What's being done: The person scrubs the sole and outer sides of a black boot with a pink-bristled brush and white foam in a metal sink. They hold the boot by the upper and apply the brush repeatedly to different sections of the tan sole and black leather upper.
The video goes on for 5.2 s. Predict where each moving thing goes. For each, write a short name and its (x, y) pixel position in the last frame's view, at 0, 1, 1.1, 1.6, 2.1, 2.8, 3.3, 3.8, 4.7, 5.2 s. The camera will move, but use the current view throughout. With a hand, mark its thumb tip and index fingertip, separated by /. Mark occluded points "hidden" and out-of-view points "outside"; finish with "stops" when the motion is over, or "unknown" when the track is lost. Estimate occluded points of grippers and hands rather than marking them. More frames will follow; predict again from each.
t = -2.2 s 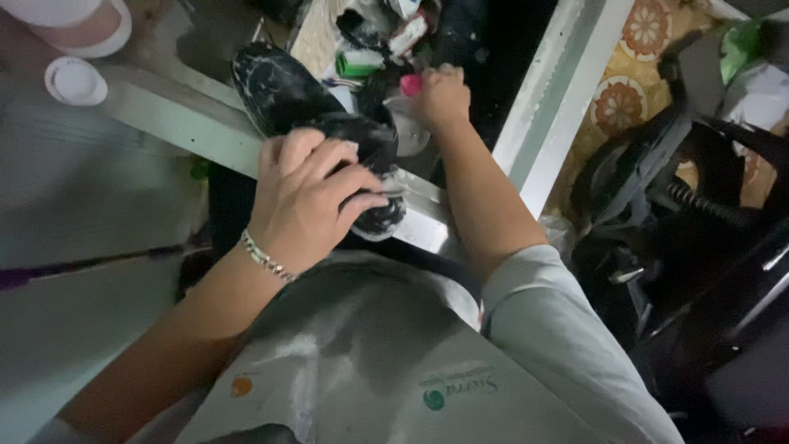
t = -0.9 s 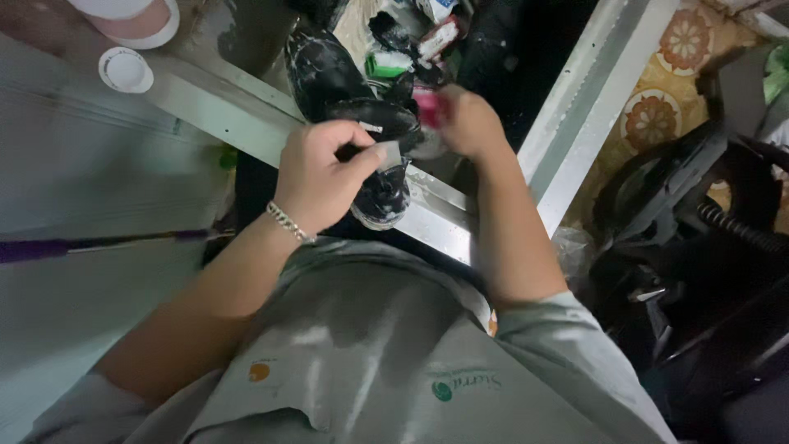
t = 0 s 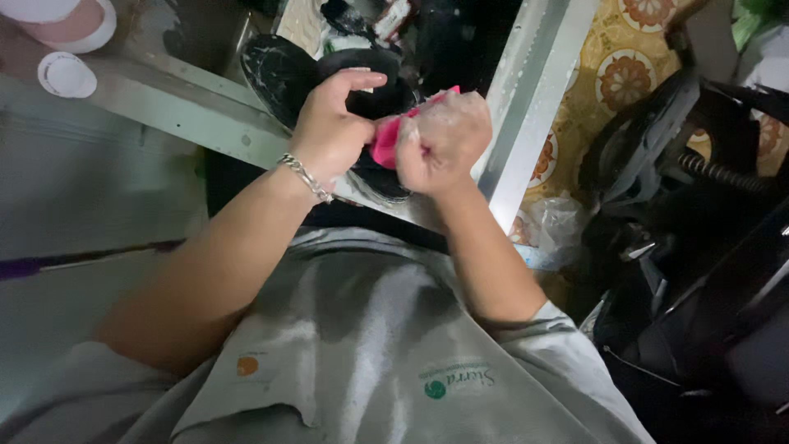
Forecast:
black boot with tan sole: (330, 105) (345, 96) (341, 100) (353, 112) (360, 112) (374, 117) (372, 111) (378, 115) (380, 117) (393, 117)
pink scrub brush: (404, 130) (423, 112) (407, 130) (443, 131) (415, 158) (452, 134) (409, 164) (443, 134) (438, 143) (455, 127)
left hand: (374, 131)/(384, 81) (397, 123)/(382, 86) (395, 124)/(384, 89) (421, 140)/(401, 115) (419, 149)/(394, 120) (418, 151)/(397, 125) (418, 158)/(395, 124) (414, 155)/(396, 126) (418, 154)/(398, 123) (409, 152)/(393, 120)
right hand: (425, 111)/(418, 137) (438, 95)/(449, 132) (428, 97)/(440, 136) (469, 111)/(471, 150) (451, 132)/(451, 172) (452, 132)/(468, 164) (403, 163)/(429, 189) (439, 132)/(463, 165) (441, 129)/(470, 168) (473, 119)/(477, 152)

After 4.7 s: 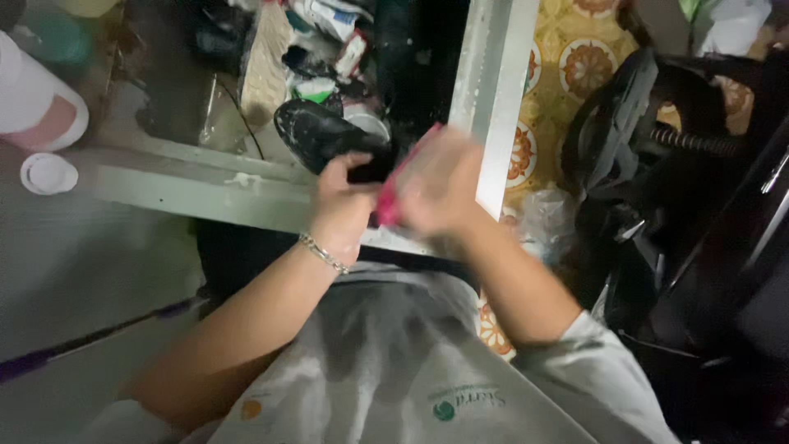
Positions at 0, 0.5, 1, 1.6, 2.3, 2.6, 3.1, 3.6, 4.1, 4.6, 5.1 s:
black boot with tan sole: (350, 155) (361, 155) (322, 175) (220, 137) (251, 144) (251, 143) (235, 137) (216, 144) (204, 155) (218, 154) (236, 146)
pink scrub brush: (404, 179) (420, 158) (392, 147) (411, 33) (302, 60) stops
small soap bottle with white pump: hidden hidden hidden hidden hidden hidden (376, 85) (243, 135) (224, 153) (278, 160) (402, 94)
left hand: (392, 184)/(368, 157) (382, 186)/(362, 158) (310, 223)/(318, 202) (201, 187)/(197, 195) (261, 195)/(245, 195) (267, 187)/(253, 189) (241, 175)/(243, 174) (240, 171)/(238, 175) (235, 175)/(232, 178) (243, 168)/(234, 173) (242, 168)/(242, 170)
right hand: (404, 166)/(439, 196) (435, 148)/(446, 175) (381, 137)/(405, 142) (419, 14)/(425, 0) (371, 89)/(373, 91) (367, 88)/(372, 71) (368, 82)/(368, 39) (257, 165)/(204, 95) (238, 178)/(177, 119) (285, 185)/(271, 130) (403, 111)/(412, 62)

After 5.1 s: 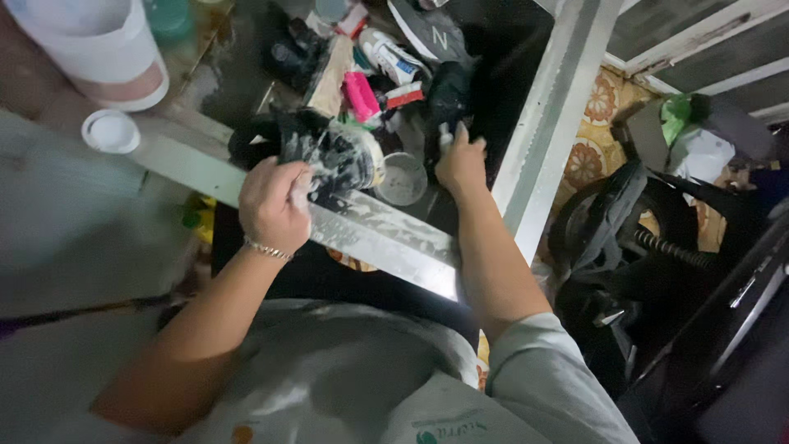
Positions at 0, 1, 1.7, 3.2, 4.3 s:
black boot with tan sole: (312, 152) (319, 137) (322, 161) (406, 219) (401, 216)
pink scrub brush: (360, 96) (360, 90) (417, 169) (481, 224) (483, 260)
left hand: (312, 173)/(308, 175) (325, 166)/(323, 164) (322, 177)/(296, 153) (440, 262)/(475, 211) (432, 262)/(458, 216)
right hand: (443, 160)/(462, 121) (357, 108)/(361, 82) (421, 164)/(424, 159) (529, 213)/(486, 200) (521, 252)/(504, 276)

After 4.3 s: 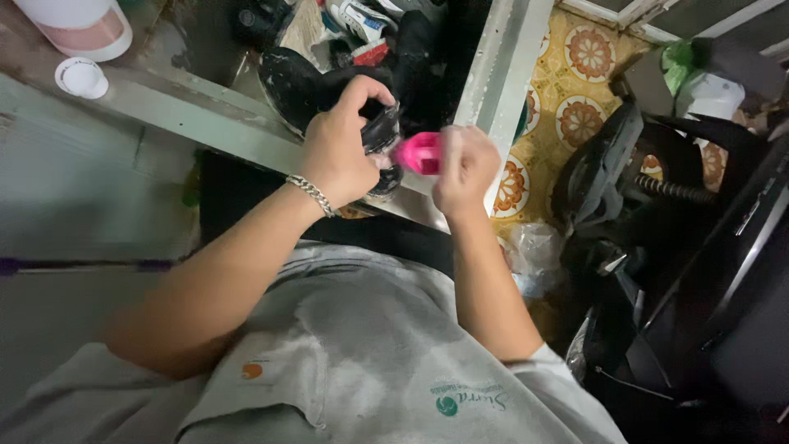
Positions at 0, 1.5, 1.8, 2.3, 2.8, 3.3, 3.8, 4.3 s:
pink scrub brush: (422, 153) (396, 155) (401, 150) (380, 160) (384, 152) (455, 128) (436, 126) (444, 118)
left hand: (376, 163)/(388, 108) (365, 163)/(356, 131) (364, 163)/(356, 132) (365, 159)/(354, 132) (361, 168)/(351, 134) (356, 163)/(361, 127) (359, 160)/(377, 129) (373, 147)/(385, 132)
right hand: (452, 134)/(444, 168) (429, 117)/(431, 159) (416, 132)/(425, 164) (395, 134)/(412, 172) (409, 123)/(420, 159) (481, 99)/(464, 134) (394, 149)/(427, 146) (418, 131)/(437, 136)

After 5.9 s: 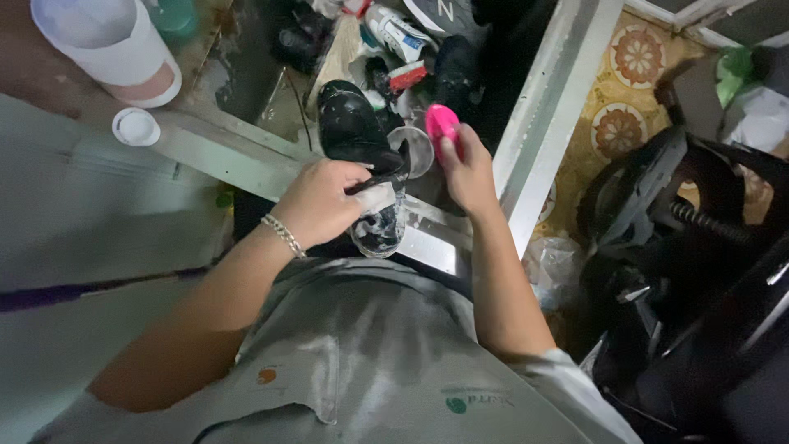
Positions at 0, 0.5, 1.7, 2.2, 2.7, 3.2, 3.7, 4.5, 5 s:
black boot with tan sole: (364, 163) (363, 166) (364, 144) (365, 148) (370, 149) (371, 149) (369, 142) (373, 146) (378, 150)
pink scrub brush: (443, 130) (476, 177) (417, 195) (426, 184) (448, 165) (421, 180) (402, 194) (416, 201) (428, 191)
left hand: (377, 194)/(376, 175) (375, 188)/(380, 174) (403, 184)/(407, 172) (402, 186)/(408, 172) (402, 193)/(411, 174) (397, 192)/(405, 174) (404, 186)/(406, 178) (410, 185)/(415, 174) (406, 189)/(417, 176)
right hand: (443, 139)/(442, 141) (463, 186)/(474, 184) (407, 207)/(402, 185) (416, 205)/(414, 193) (421, 193)/(421, 178) (420, 186)/(417, 166) (393, 209)/(390, 194) (414, 205)/(413, 192) (417, 198)/(420, 186)

